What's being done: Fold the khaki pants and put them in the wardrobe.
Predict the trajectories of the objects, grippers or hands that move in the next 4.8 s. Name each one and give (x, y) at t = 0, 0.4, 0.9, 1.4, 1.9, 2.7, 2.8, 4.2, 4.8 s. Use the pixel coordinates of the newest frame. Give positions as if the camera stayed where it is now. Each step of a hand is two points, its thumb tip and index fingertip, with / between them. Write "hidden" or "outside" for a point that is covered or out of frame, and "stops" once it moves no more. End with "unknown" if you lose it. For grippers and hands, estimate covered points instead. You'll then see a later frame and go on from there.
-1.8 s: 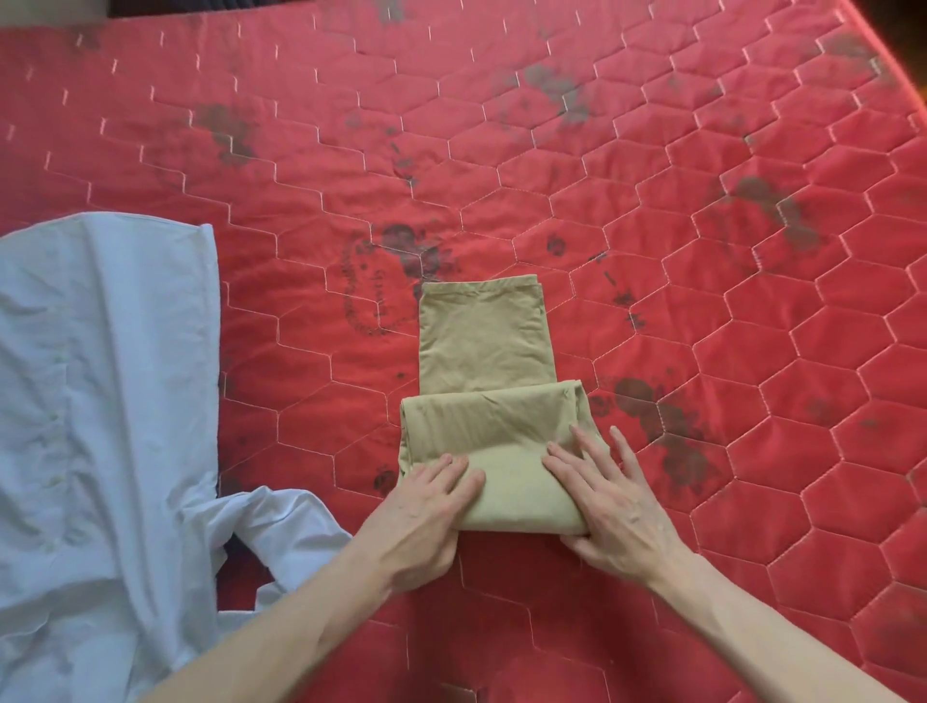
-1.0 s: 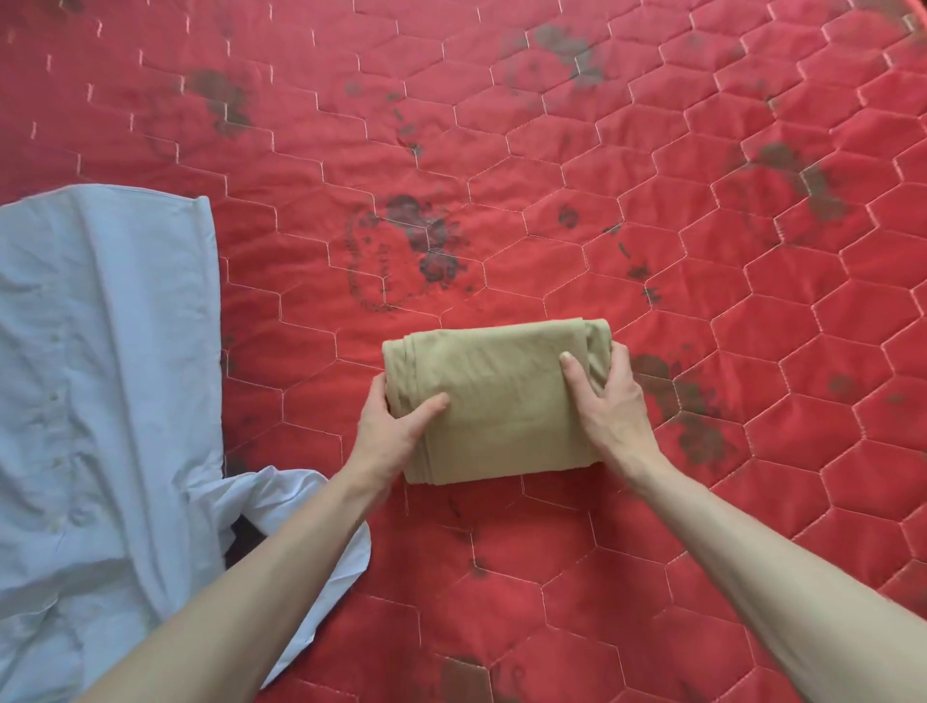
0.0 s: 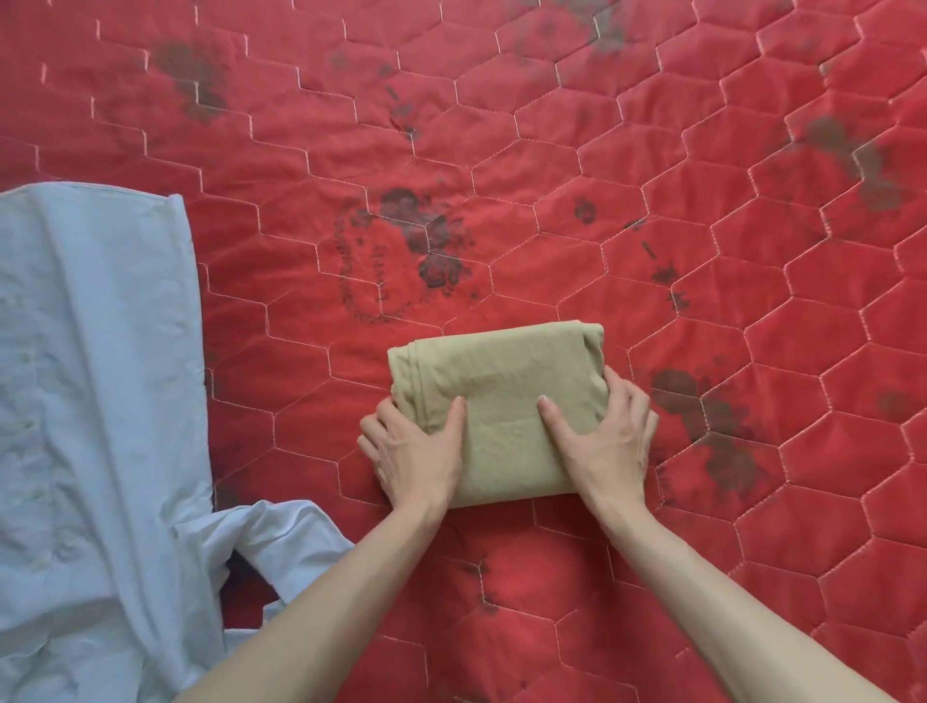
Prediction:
khaki pants: (500, 415) (497, 421) (504, 433) hidden hidden hidden hidden hidden hidden
left hand: (460, 400)/(393, 402) (449, 397)/(429, 406) (436, 422)/(440, 416) unknown
right hand: (547, 400)/(612, 369) (545, 389)/(567, 391) (556, 419)/(578, 390) unknown

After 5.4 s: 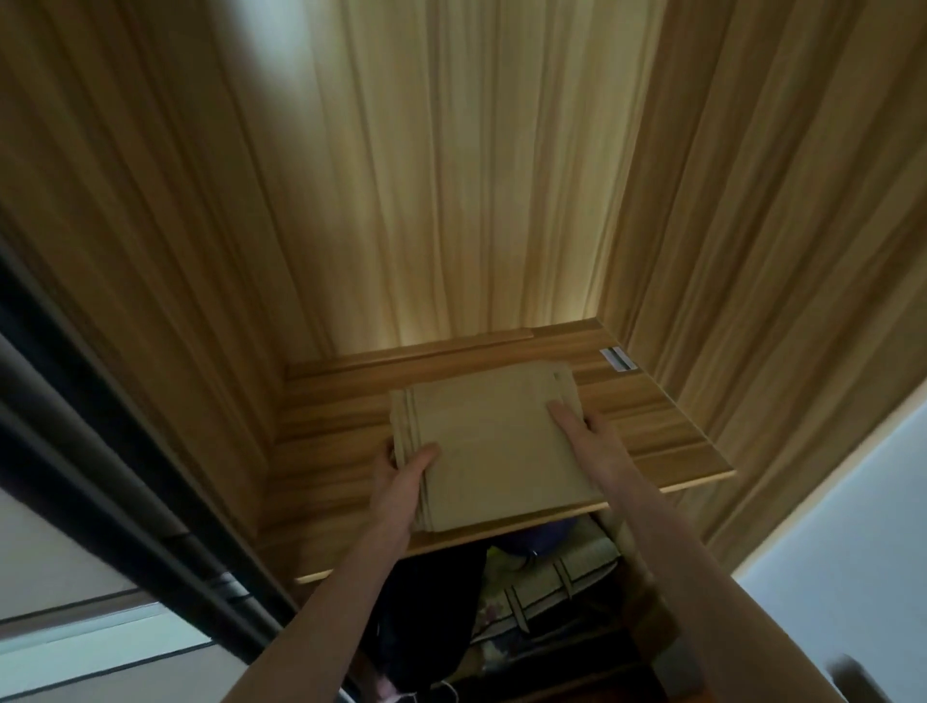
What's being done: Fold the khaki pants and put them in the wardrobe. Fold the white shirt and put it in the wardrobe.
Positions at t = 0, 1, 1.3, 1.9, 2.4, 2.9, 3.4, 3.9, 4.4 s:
left hand: (436, 440)/(404, 430) (443, 449)/(411, 442) (448, 452)/(437, 424) (441, 440)/(425, 410) (429, 467)/(429, 424) outside/(597, 658) unknown
right hand: (553, 401)/(552, 415) (521, 422)/(537, 427) (508, 439)/(516, 413) (512, 431)/(531, 397) (518, 491)/(556, 456) outside unknown

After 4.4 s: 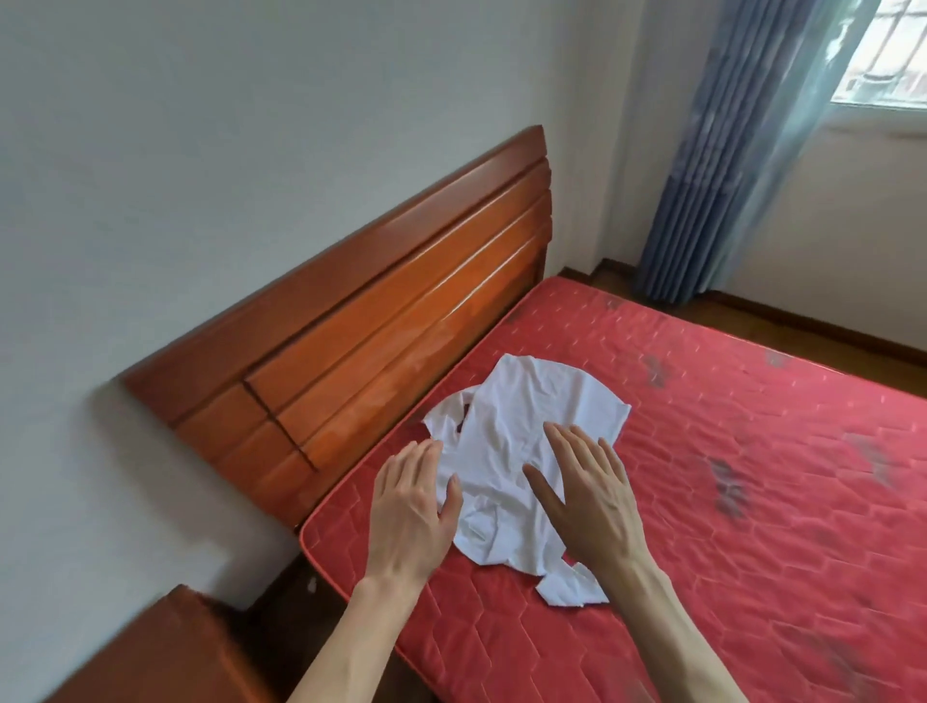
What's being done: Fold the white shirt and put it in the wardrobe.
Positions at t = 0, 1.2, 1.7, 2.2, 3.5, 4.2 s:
white shirt: (521, 442) (521, 442) (520, 445) (517, 432) (748, 521) (753, 425)
left hand: (455, 477)/(438, 450) (466, 516)/(457, 496) (454, 516)/(459, 498) (515, 515)/(505, 522) (823, 335)/(796, 338) (836, 174)/(791, 183)
right hand: (532, 467)/(551, 430) (497, 544)/(509, 553) (503, 546)/(512, 552) (569, 493)/(581, 496) (851, 469)/(839, 445) outside

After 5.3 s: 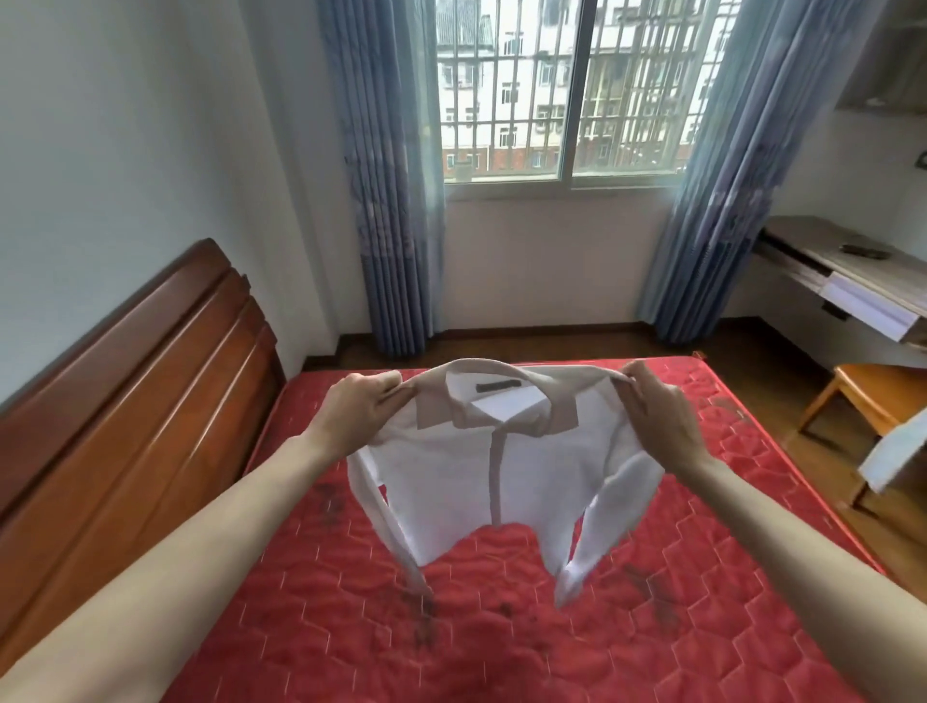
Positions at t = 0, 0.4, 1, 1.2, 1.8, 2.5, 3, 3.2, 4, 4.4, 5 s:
white shirt: (497, 478) (505, 561) (496, 621) (495, 623) (485, 618) (483, 607) (494, 605) (498, 597) (497, 564) (521, 547) (525, 542)
left hand: (415, 385)/(377, 406) (410, 434)/(385, 464) (433, 500)/(420, 510) (431, 521)/(421, 532) (434, 492)/(423, 502) (446, 505)/(444, 493) (517, 521)/(512, 506) (538, 514)/(530, 499) (575, 517)/(563, 493) (567, 500)/(558, 483) (548, 487)/(543, 482)
right hand: (618, 380)/(624, 388) (624, 447)/(634, 471) (582, 504)/(591, 519) (557, 510)/(557, 518) (534, 490)/(541, 491) (567, 512)/(572, 511) (603, 551)/(605, 559) (627, 519)/(630, 526) (653, 539)/(657, 541) (686, 504)/(694, 490) (701, 515)/(706, 516)

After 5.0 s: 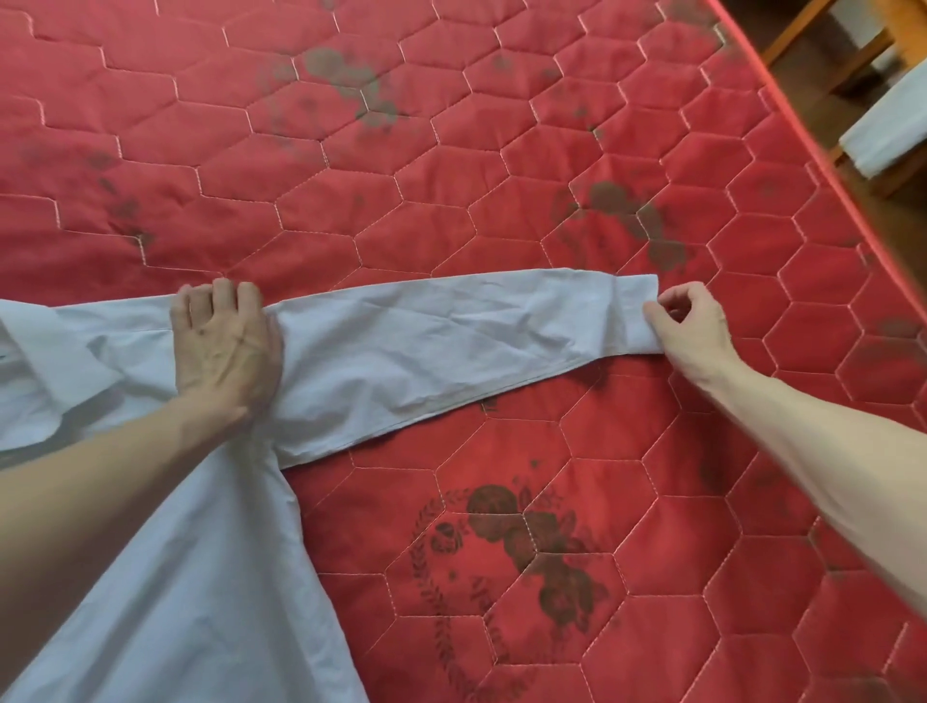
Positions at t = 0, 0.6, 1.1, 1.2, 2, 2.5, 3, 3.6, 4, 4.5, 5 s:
white shirt: (167, 536) (70, 606) (70, 606) (70, 606) (70, 606) outside outside outside outside outside outside
left hand: (262, 319)/(243, 309) (265, 387)/(243, 347) (255, 408)/(230, 358) (230, 439)/(211, 388) outside outside outside outside outside outside outside
right hand: (647, 307)/(657, 305) (501, 338)/(498, 301) (526, 326)/(548, 280) (467, 347)/(475, 297) outside outside outside outside outside outside outside

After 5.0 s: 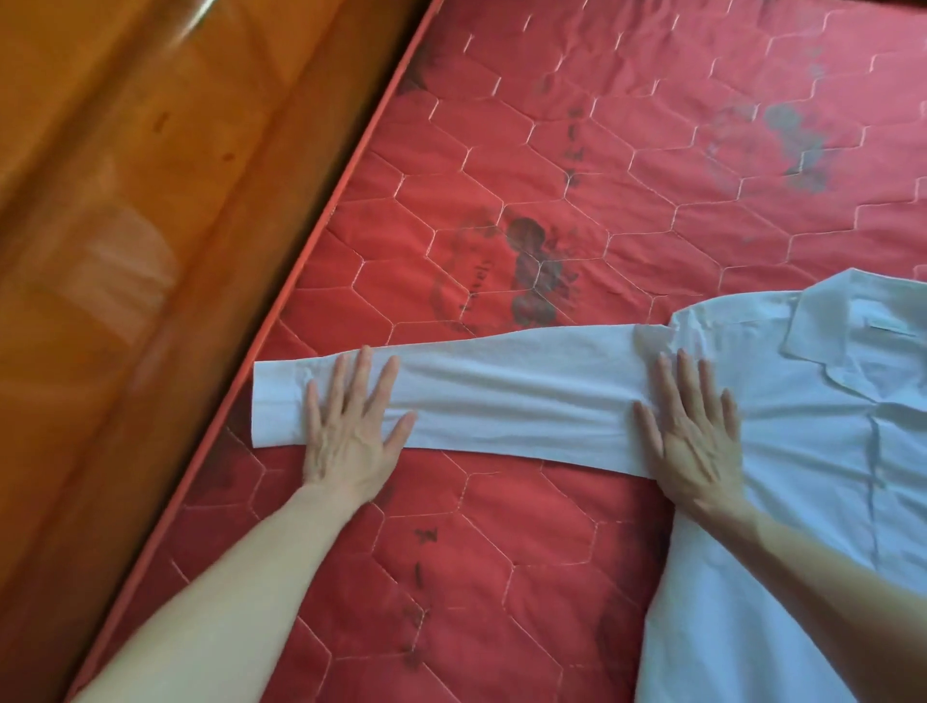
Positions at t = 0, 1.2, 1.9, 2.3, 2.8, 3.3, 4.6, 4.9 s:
white shirt: (833, 529) (807, 570) outside outside (865, 597) (876, 595) (848, 553) (848, 553)
left hand: (405, 414)/(388, 361) (355, 407)/(331, 396) (826, 539)/(818, 490) (849, 518)/(836, 495) (711, 411)/(681, 365) (700, 336)/(682, 320) outside outside
right hand: (643, 407)/(667, 359) (611, 404)/(621, 339) (805, 441)/(781, 455) outside outside outside outside outside

